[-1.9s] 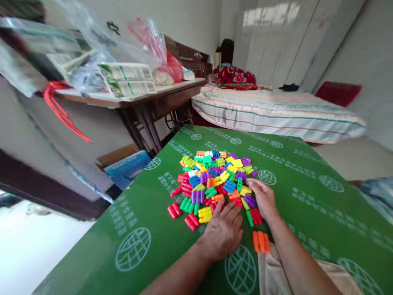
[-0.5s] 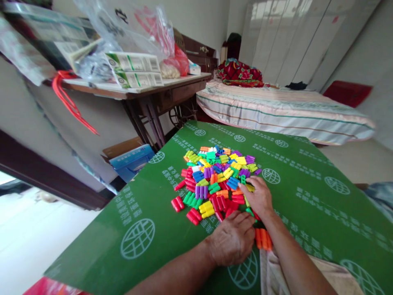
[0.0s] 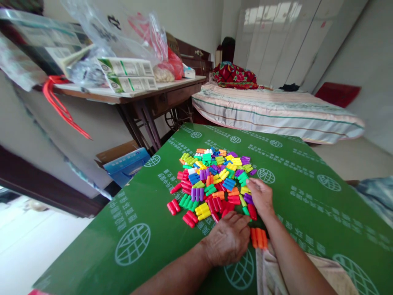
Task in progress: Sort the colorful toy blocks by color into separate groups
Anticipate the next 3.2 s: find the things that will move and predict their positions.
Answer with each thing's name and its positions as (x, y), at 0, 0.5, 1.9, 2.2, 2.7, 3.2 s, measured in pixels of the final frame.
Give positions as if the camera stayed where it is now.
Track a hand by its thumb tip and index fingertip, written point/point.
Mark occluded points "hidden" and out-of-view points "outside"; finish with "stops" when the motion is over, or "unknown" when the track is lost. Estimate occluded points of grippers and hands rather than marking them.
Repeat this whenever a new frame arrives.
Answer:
green three-tube block: (243, 177) (256, 180) (296, 185) (326, 197) (325, 198) (330, 191)
left hand: (250, 240)/(248, 235) (248, 236)/(247, 233) (242, 226)/(247, 225) (243, 224)/(248, 223) stops
right hand: (247, 181)/(245, 181) (261, 181)/(259, 183) (293, 187)/(297, 190) (328, 186)/(335, 199) (331, 201)/(319, 193) (329, 194)/(326, 187)

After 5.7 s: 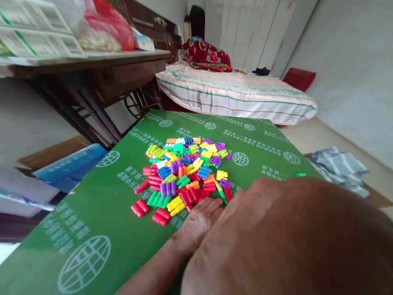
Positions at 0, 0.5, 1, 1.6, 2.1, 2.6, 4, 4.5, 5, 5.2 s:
green toy block: hidden hidden hidden (213, 168) (214, 168) (240, 176) (310, 187) stops

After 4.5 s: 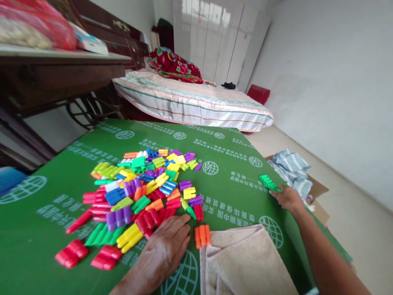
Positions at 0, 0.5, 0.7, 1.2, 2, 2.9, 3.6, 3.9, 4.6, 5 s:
green single-tube block: (191, 212) (191, 212) (191, 212) (191, 212) (193, 212) hidden (262, 177) stops
left hand: (187, 237)/(191, 231) (187, 236)/(191, 230) (188, 237)/(193, 232) (189, 244)/(191, 244) (185, 246)/(185, 251) (183, 235)/(190, 232) (185, 234)/(190, 231) (184, 234)/(190, 230) (186, 241)/(189, 240) (187, 244)/(187, 248)

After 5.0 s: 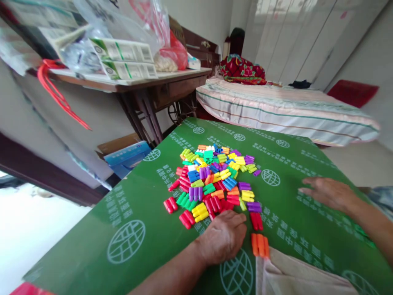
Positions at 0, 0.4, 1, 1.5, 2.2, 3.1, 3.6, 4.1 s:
green two-tube block: (209, 188) (207, 190) (237, 179) (267, 186) (280, 187) (318, 187) (320, 185) (340, 196)

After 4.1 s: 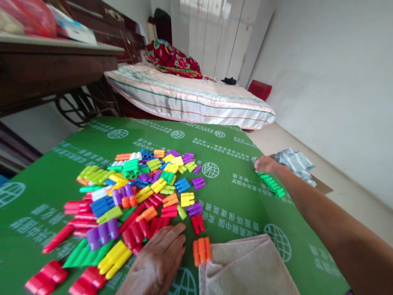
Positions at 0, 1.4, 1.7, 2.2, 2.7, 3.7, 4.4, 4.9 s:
green three-tube block: (168, 177) (168, 177) (168, 177) (168, 177) (169, 183) (179, 202) (187, 247) (259, 199)
yellow three-tube block: hidden hidden hidden hidden hidden hidden (169, 262) (170, 237)
left hand: (180, 247)/(187, 238) (180, 249)/(188, 241) (181, 248)/(188, 241) (183, 255)/(189, 250) (183, 264)/(185, 262) (181, 267)/(183, 262) (178, 258)/(176, 232) (169, 239)/(168, 218)
right hand: (254, 172)/(255, 169) (258, 174)/(258, 171) (257, 174)/(258, 171) (222, 191)/(220, 184) (171, 195)/(166, 186) (182, 211)/(179, 202) (198, 259)/(192, 243) (257, 205)/(255, 200)

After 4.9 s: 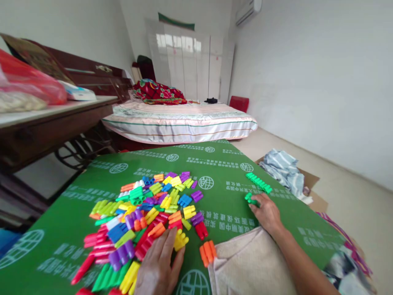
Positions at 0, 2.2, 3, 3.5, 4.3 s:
green three-tube block: (252, 199) (260, 193) (261, 193) (266, 197) (266, 197)
left hand: (180, 247)/(176, 229) (178, 245)/(175, 230) (179, 245)/(175, 229) (179, 247)/(177, 230) (177, 256)/(178, 242)
right hand: (251, 205)/(249, 201) (263, 198)/(264, 197) (264, 198)/(265, 197) (266, 199)/(267, 200) (185, 230)/(180, 233)

